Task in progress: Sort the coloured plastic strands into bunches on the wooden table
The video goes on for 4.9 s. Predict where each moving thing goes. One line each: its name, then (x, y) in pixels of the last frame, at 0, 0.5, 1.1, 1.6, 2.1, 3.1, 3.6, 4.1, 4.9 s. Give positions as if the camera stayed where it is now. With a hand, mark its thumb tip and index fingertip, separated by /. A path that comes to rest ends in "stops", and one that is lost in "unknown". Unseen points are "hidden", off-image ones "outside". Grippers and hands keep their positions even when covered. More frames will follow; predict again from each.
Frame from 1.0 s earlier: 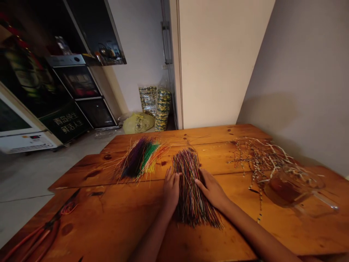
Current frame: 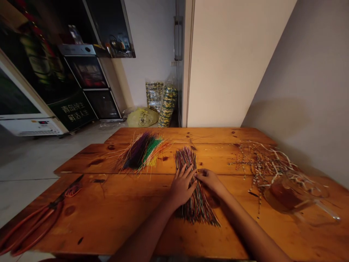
slim bunch of mixed-colour strands: hidden hidden (204, 184) (205, 185) (209, 181) (210, 181) (217, 181) (247, 169) (251, 165)
left hand: (197, 182)/(199, 170) (199, 183)/(197, 169) (199, 184)/(198, 169) (200, 185)/(198, 170) (199, 185)/(197, 174) (198, 187)/(204, 182) (201, 190)/(208, 186) (200, 190)/(207, 190) (209, 190)/(205, 189)
right hand: (195, 174)/(195, 174) (193, 178)/(195, 177) (198, 174)/(195, 174) (196, 177)/(194, 175) (202, 167)/(206, 172) (205, 167)/(211, 173) (212, 166)/(219, 172) (243, 153)/(252, 161) (245, 149)/(256, 157)

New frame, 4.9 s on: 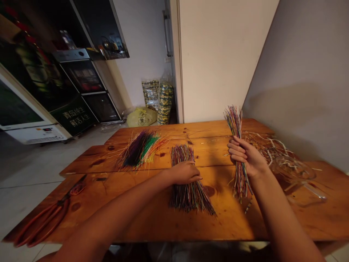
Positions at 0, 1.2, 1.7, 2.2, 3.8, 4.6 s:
thick bunch of mixed-colour strands: (185, 178) (156, 168) stops
slim bunch of mixed-colour strands: (239, 153) (215, 168) (196, 174) (191, 181) (191, 175) (194, 176)
left hand: (202, 180)/(200, 180) (166, 166)/(166, 170) (183, 158)/(187, 161) (191, 165)/(197, 174) (188, 168)/(188, 176) (184, 164)/(183, 166)
right hand: (233, 138)/(243, 145) (207, 155)/(215, 161) (191, 163)/(192, 169) (187, 177)/(186, 185) (188, 173)/(190, 183) (190, 173)/(193, 181)

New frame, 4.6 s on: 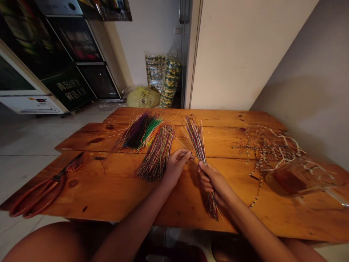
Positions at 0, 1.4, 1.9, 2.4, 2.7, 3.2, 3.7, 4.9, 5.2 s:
slim bunch of mixed-colour strands: (203, 167) (216, 163) (225, 160) (212, 165) (205, 169) (217, 163) (242, 166) (235, 168) (235, 168)
single orange strand: (179, 142) (160, 138) hidden hidden hidden hidden hidden hidden hidden
single yellow strand: hidden hidden hidden hidden (184, 139) (174, 144) (182, 149) (203, 166) (210, 161)
left hand: (192, 153)/(191, 155) (169, 143)/(169, 142) (153, 141)/(153, 140) (199, 160)/(201, 160) (198, 161)/(199, 163) (183, 151)/(182, 152) (188, 152)/(188, 156) (203, 169)/(202, 174) (204, 169)/(203, 173)
right hand: (199, 164)/(200, 172) (210, 158)/(212, 168) (221, 154)/(223, 164) (208, 159)/(208, 168) (200, 163)/(201, 173) (211, 158)/(211, 166) (235, 159)/(238, 166) (204, 162)/(206, 168) (213, 159)/(213, 162)

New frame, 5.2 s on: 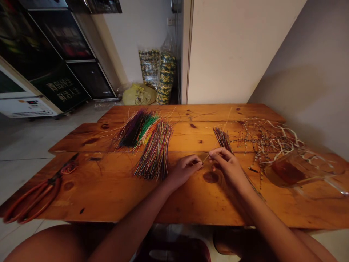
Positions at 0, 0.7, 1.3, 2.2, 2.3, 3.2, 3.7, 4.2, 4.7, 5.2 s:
single yellow strand: (208, 156) (239, 139) (217, 152) (210, 164) (210, 164) (198, 162) (199, 162) (203, 164) (201, 164) (198, 166)
left hand: (202, 164)/(201, 169) (202, 164)/(199, 168) (185, 153)/(185, 148) (202, 168)/(210, 172) (200, 166)/(207, 176) (196, 158)/(195, 160) (198, 162)/(198, 162) (189, 152)/(188, 153) (196, 160)/(196, 160) (193, 155)/(197, 155)
right hand: (211, 154)/(211, 157) (240, 141)/(240, 143) (218, 150)/(219, 154) (211, 154)/(211, 156) (210, 155)/(211, 158) (200, 158)/(201, 160) (199, 158)/(201, 161) (201, 160)/(203, 164) (201, 166)/(202, 167) (201, 173)/(202, 173)

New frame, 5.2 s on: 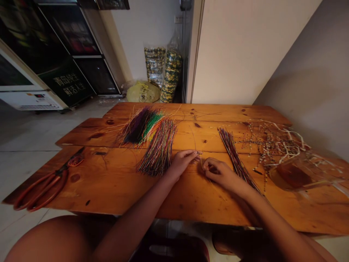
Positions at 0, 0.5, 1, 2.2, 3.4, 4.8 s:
single yellow strand: (202, 164) (201, 167) (206, 177) (219, 168) hidden hidden
left hand: (198, 153)/(202, 154) (198, 152)/(202, 153) (187, 144)/(191, 144) (181, 142)/(178, 135) (163, 139)/(167, 135) (173, 155)/(178, 148)
right hand: (205, 172)/(206, 172) (205, 174)/(206, 175) (205, 175)/(205, 177) (217, 156)/(219, 161) (182, 189)/(179, 174) (234, 158)/(235, 158)

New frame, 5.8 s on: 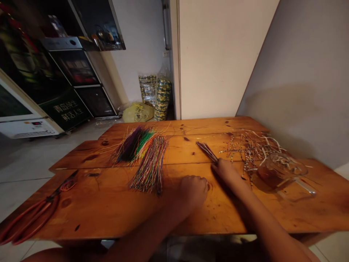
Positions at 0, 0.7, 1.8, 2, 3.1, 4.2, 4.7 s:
slim bunch of mixed-colour strands: (224, 171) (221, 165) (195, 157) (180, 193) (121, 117) (97, 119) (79, 119)
left hand: (207, 185)/(205, 188) (196, 182)/(200, 187) (177, 165)/(191, 167) (178, 170)/(186, 166) (141, 112)/(148, 116) (113, 114)/(114, 116) (87, 119)/(85, 117)
right hand: (214, 165)/(216, 167) (212, 160)/(213, 167) (188, 159)/(187, 169) (175, 184)/(183, 197) (148, 137)/(151, 125) unknown

